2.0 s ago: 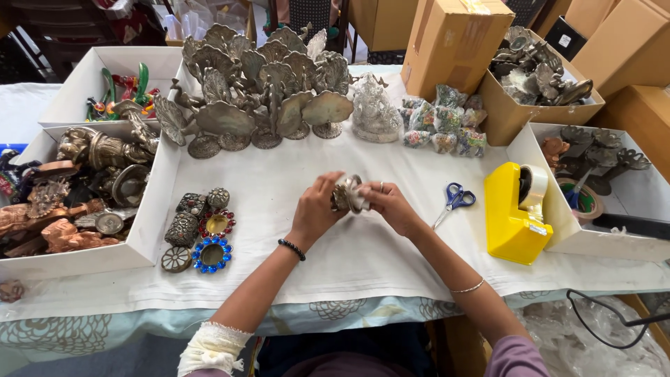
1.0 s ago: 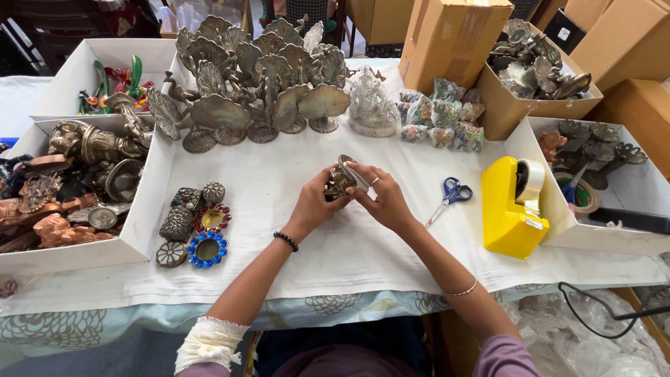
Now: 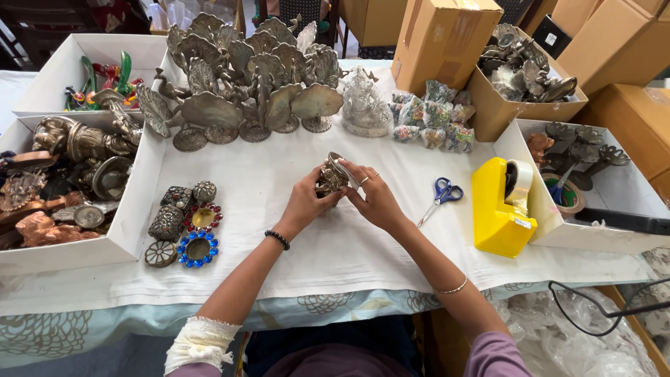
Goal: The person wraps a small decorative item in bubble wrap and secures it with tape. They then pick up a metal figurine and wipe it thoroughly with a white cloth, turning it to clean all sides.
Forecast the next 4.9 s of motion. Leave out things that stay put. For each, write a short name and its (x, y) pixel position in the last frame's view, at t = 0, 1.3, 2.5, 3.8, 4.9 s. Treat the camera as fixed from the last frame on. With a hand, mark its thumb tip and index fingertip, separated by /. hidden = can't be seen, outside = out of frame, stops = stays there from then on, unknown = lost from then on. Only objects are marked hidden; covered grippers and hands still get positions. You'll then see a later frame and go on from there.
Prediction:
small metal figurine with round base: (332, 176) (336, 182) (337, 182) (360, 187) (350, 194)
white wiping cloth: (350, 176) (355, 182) (353, 182) hidden (364, 172)
left hand: (344, 193)/(331, 165) (347, 204)/(333, 158) (347, 203)/(333, 160) (356, 230)/(346, 164) (357, 209)/(341, 190)
right hand: (343, 189)/(341, 159) (343, 190)/(344, 165) (342, 190)/(347, 168) (368, 165)/(360, 181) (354, 176)/(369, 168)

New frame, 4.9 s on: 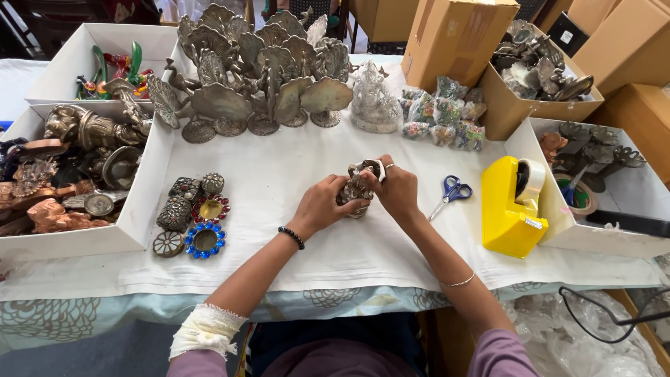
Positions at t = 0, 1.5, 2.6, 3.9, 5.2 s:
white wiping cloth: (372, 168) (360, 159) hidden (348, 157) (361, 147)
left hand: (363, 205)/(347, 186) (335, 199)/(345, 174) (335, 197)/(339, 173) (333, 191)/(338, 175) (333, 187)/(345, 167)
right hand: (361, 171)/(376, 164) (362, 174)/(354, 159) (349, 202)/(343, 162) (350, 191)/(340, 167) (354, 181)/(351, 156)

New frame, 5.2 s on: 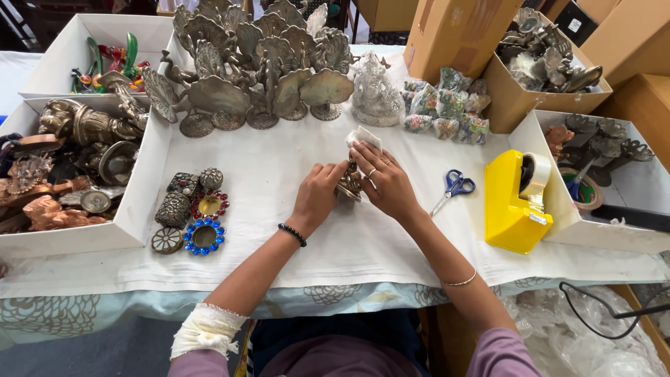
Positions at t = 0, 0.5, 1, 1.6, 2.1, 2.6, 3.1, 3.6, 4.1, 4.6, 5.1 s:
small metal figurine with round base: (350, 182) (350, 183) (349, 181) (348, 179) (353, 171) (353, 174) (346, 171) (351, 173) (351, 175) (336, 170) (346, 162)
white wiping cloth: (363, 140) (364, 141) (363, 140) (364, 140) (370, 163) (367, 164) (359, 163) (361, 151) (365, 156) (353, 164) (354, 170)
left hand: (334, 182)/(347, 161) (335, 183)/(346, 162) (334, 182)/(346, 162) (336, 183)/(342, 159) (360, 190)/(343, 149) (354, 195)/(344, 152) (352, 192)/(333, 148) (356, 194)/(336, 142) (358, 194)/(340, 154) (354, 187)/(330, 148) (348, 186)/(329, 145)
right hand: (356, 176)/(353, 150) (356, 177)/(351, 150) (356, 176)/(352, 148) (359, 175)/(353, 148) (369, 165)/(366, 149) (366, 166)/(362, 150) (358, 185)/(350, 156) (365, 173)/(365, 150) (368, 170)/(364, 152) (354, 180)/(349, 158) (354, 184)/(341, 163)

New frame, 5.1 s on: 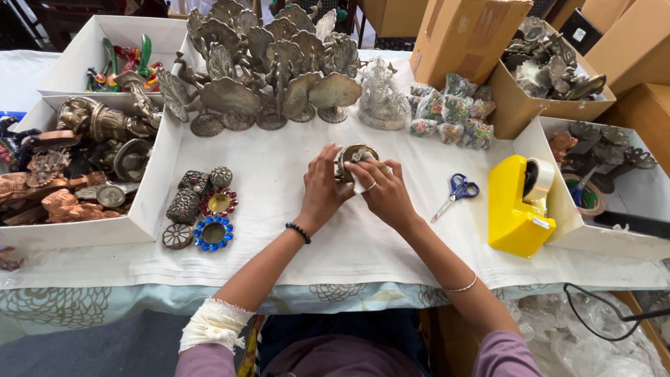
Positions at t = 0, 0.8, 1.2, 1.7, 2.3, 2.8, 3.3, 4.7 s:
white wiping cloth: (361, 173) (392, 160) (385, 175) (383, 176) (375, 171) (394, 170) (377, 169) (385, 173)
left hand: (355, 189)/(338, 147) (354, 176)/(338, 159) (353, 178)/(345, 161) (354, 177)/(346, 162) (349, 174)/(339, 159) (355, 181)/(346, 160) (359, 181)/(347, 161) (361, 200)/(357, 159)
right hand: (361, 187)/(349, 165) (383, 167)/(383, 143) (385, 178)/(373, 150) (382, 176)/(371, 150) (379, 180)/(369, 156) (374, 175)/(379, 147) (385, 166)/(381, 154) (373, 174)/(375, 177)

